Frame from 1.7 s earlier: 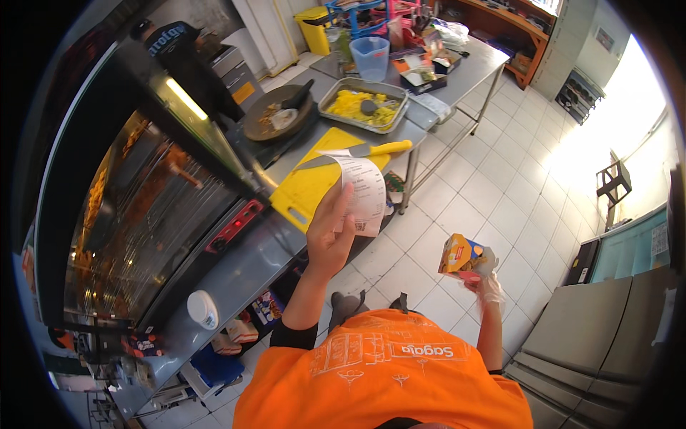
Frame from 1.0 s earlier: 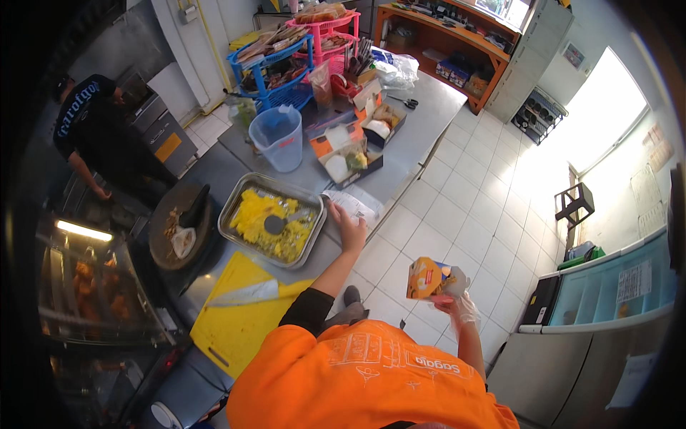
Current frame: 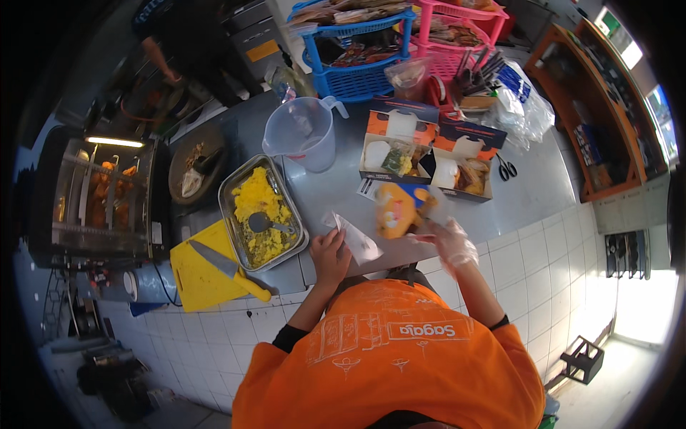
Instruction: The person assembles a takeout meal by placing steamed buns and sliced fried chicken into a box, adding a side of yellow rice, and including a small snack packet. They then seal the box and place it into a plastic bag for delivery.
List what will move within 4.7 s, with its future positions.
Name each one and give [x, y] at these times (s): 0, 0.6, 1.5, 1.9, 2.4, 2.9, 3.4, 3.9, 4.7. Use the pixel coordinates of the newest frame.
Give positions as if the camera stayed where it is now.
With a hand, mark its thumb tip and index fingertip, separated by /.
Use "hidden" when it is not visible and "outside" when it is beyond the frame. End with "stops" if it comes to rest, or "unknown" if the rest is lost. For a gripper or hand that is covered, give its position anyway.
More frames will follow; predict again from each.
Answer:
short white paper receipt: [356, 239] [347, 259] [354, 250] [331, 261] [316, 259] [316, 259] hidden hidden hidden
small colorful snack carton: [403, 209] [344, 216] [344, 199] [352, 195] [340, 199] [340, 199] hidden hidden hidden
left hand: [347, 246]/[342, 230] [353, 255]/[334, 241] [362, 251]/[347, 233] [344, 277]/[334, 262] [335, 299]/[318, 274] [212, 349]/[188, 347] [179, 343]/[162, 337] [139, 359]/[147, 360] [137, 360]/[136, 354]
right hand: [430, 228]/[428, 222] [375, 192]/[366, 184] [370, 203]/[370, 198] [376, 190]/[381, 188] [314, 207]/[343, 159] [157, 313]/[156, 278] [150, 314]/[152, 293] [152, 351]/[156, 347] [200, 229]/[217, 228]

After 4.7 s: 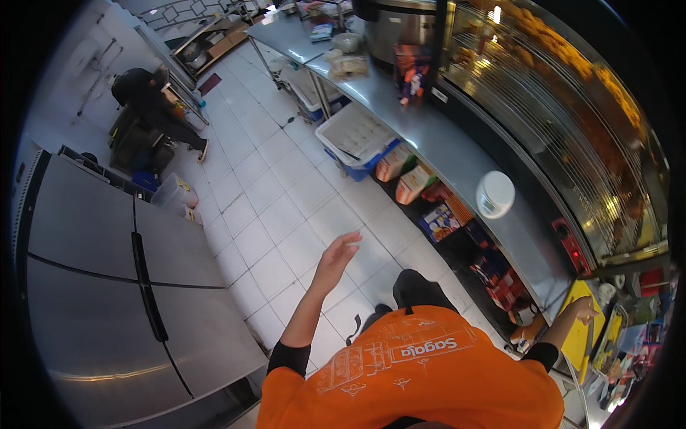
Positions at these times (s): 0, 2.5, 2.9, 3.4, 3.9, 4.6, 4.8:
orange sauce packet: hidden hidden hidden hidden hidden [285, 42] [266, 73]
left hand: [355, 247]/[359, 234] [269, 39]/[269, 43] [321, 16]/[324, 16] [323, 18]/[327, 17] [316, 9]/[318, 9] [273, 29]/[280, 28] [256, 53]/[262, 52]
right hand: [594, 296]/[595, 310] [283, 26]/[287, 24] [287, 46]/[294, 45] [286, 51]/[292, 48] [285, 46]/[290, 47] [249, 66]/[256, 64] [248, 60]/[253, 62]

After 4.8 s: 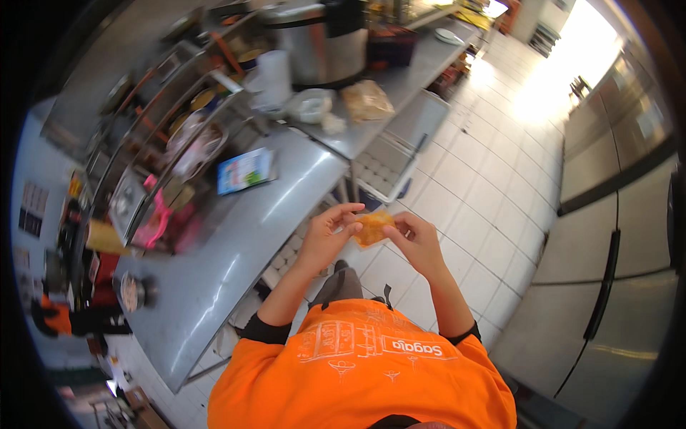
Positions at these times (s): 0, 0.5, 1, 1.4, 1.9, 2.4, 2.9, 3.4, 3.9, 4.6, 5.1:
orange sauce packet: [373, 227] [477, 181] [517, 150] [518, 103] [490, 56] [479, 12] [474, 6] [469, 1] outside stops
left hand: [359, 227]/[361, 207] [478, 156]/[480, 147] [525, 128]/[525, 134] [524, 89]/[524, 92] [492, 44]/[492, 45] [481, 6]/[483, 8] outside outside [496, 12]/[491, 9] [509, 49]/[510, 55] [507, 42]/[506, 45]
right hand: [385, 234]/[387, 223] [485, 163]/[482, 165] [527, 134]/[524, 136] [532, 89]/[530, 91] [517, 105]/[516, 109] [530, 138]/[528, 141] [545, 83]/[543, 84] [525, 68]/[526, 71] [513, 35]/[515, 37] [484, 1]/outside outside

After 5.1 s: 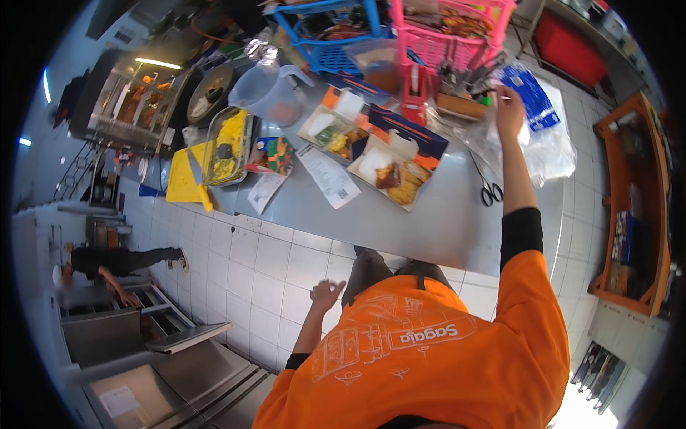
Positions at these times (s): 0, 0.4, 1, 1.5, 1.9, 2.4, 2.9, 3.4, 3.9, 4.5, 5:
black pen: hidden [475, 180] [324, 178] [332, 173] [333, 172] [336, 174] [343, 176] [342, 183] [337, 179] [344, 185] [341, 189]
left hand: [339, 283]/[332, 281] [340, 190]/[322, 167] [336, 196]/[314, 161] stops
right hand: [497, 88]/[500, 88] [502, 162]/[515, 159] [355, 169]/[345, 180] [329, 171]/[335, 175] [331, 169]/[338, 173] [336, 168]/[342, 174] [345, 169]/[351, 175] [345, 177]/[352, 183] [340, 173]/[347, 178] [343, 180]/[350, 185] [342, 180]/[350, 183]

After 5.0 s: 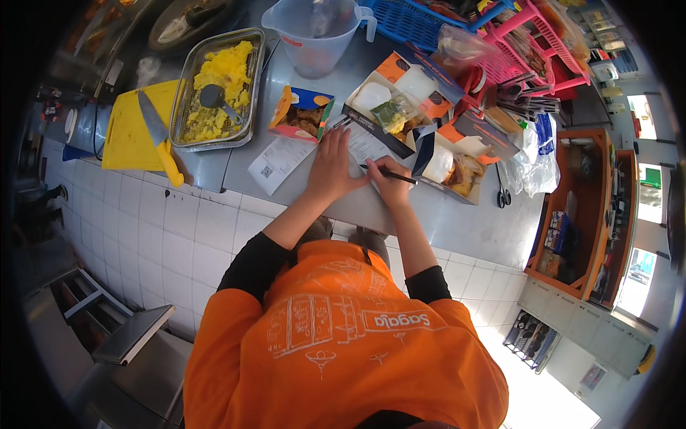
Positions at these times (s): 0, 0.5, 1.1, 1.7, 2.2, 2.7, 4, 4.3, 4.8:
black pen: [390, 175] [394, 173] [408, 181] [387, 163] [371, 164] stops
blue meal box with rice and sliced chicken: [457, 164] [457, 164] [457, 164] [457, 164] [458, 160] [455, 178] [454, 185] [457, 187] [447, 205]
long white paper receipt: [364, 148] [365, 150] [372, 156] [371, 160] [383, 164] stops
left hand: [368, 174]/[348, 129] [368, 175]/[347, 130] [368, 180]/[350, 130] [369, 184]/[369, 144] [391, 186]/[398, 149] [422, 151]/[431, 125] [434, 204]/[461, 188] [431, 202]/[456, 187] [424, 224]/[454, 199]
right hand: [372, 159]/[378, 163] [379, 158]/[384, 164] [386, 166]/[391, 174] [396, 160]/[409, 170] [485, 154]/[523, 147] [488, 195]/[502, 166] [474, 218]/[468, 207] [444, 223]/[442, 204] [448, 183]/[444, 180]

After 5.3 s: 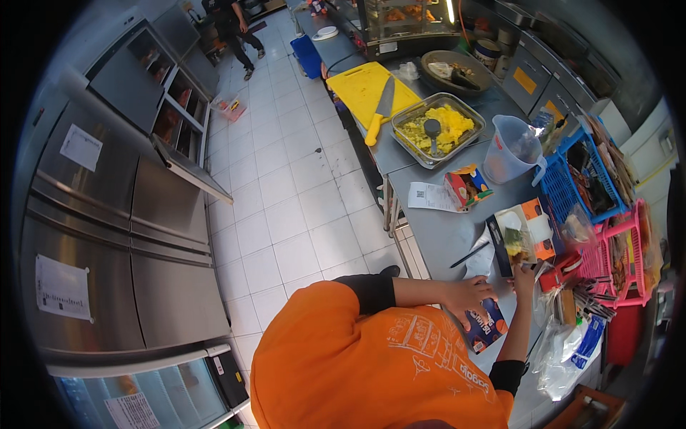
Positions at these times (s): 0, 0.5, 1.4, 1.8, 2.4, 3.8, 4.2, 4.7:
blue meal box with rice and sliced chicken: [479, 320] [478, 320] [473, 327] stops
blue meal box with rice and yellow side: [521, 237] [531, 249] [508, 319] [514, 321] [504, 329] [499, 318] [498, 325] [502, 314]
left hand: [463, 332]/[481, 324] [464, 331]/[487, 318] [497, 294]/[514, 265] [507, 288]/[529, 246] [478, 289]/[492, 285] [486, 283]/[498, 276] [463, 294]/[482, 284] [491, 278]/[499, 272]
right hand: [515, 262]/[510, 271] [530, 286]/[538, 276] [503, 344]/[530, 345] [527, 330]/[559, 334] [496, 347]/[521, 349] [502, 336]/[525, 327] [489, 345]/[504, 338] [507, 327]/[530, 322]

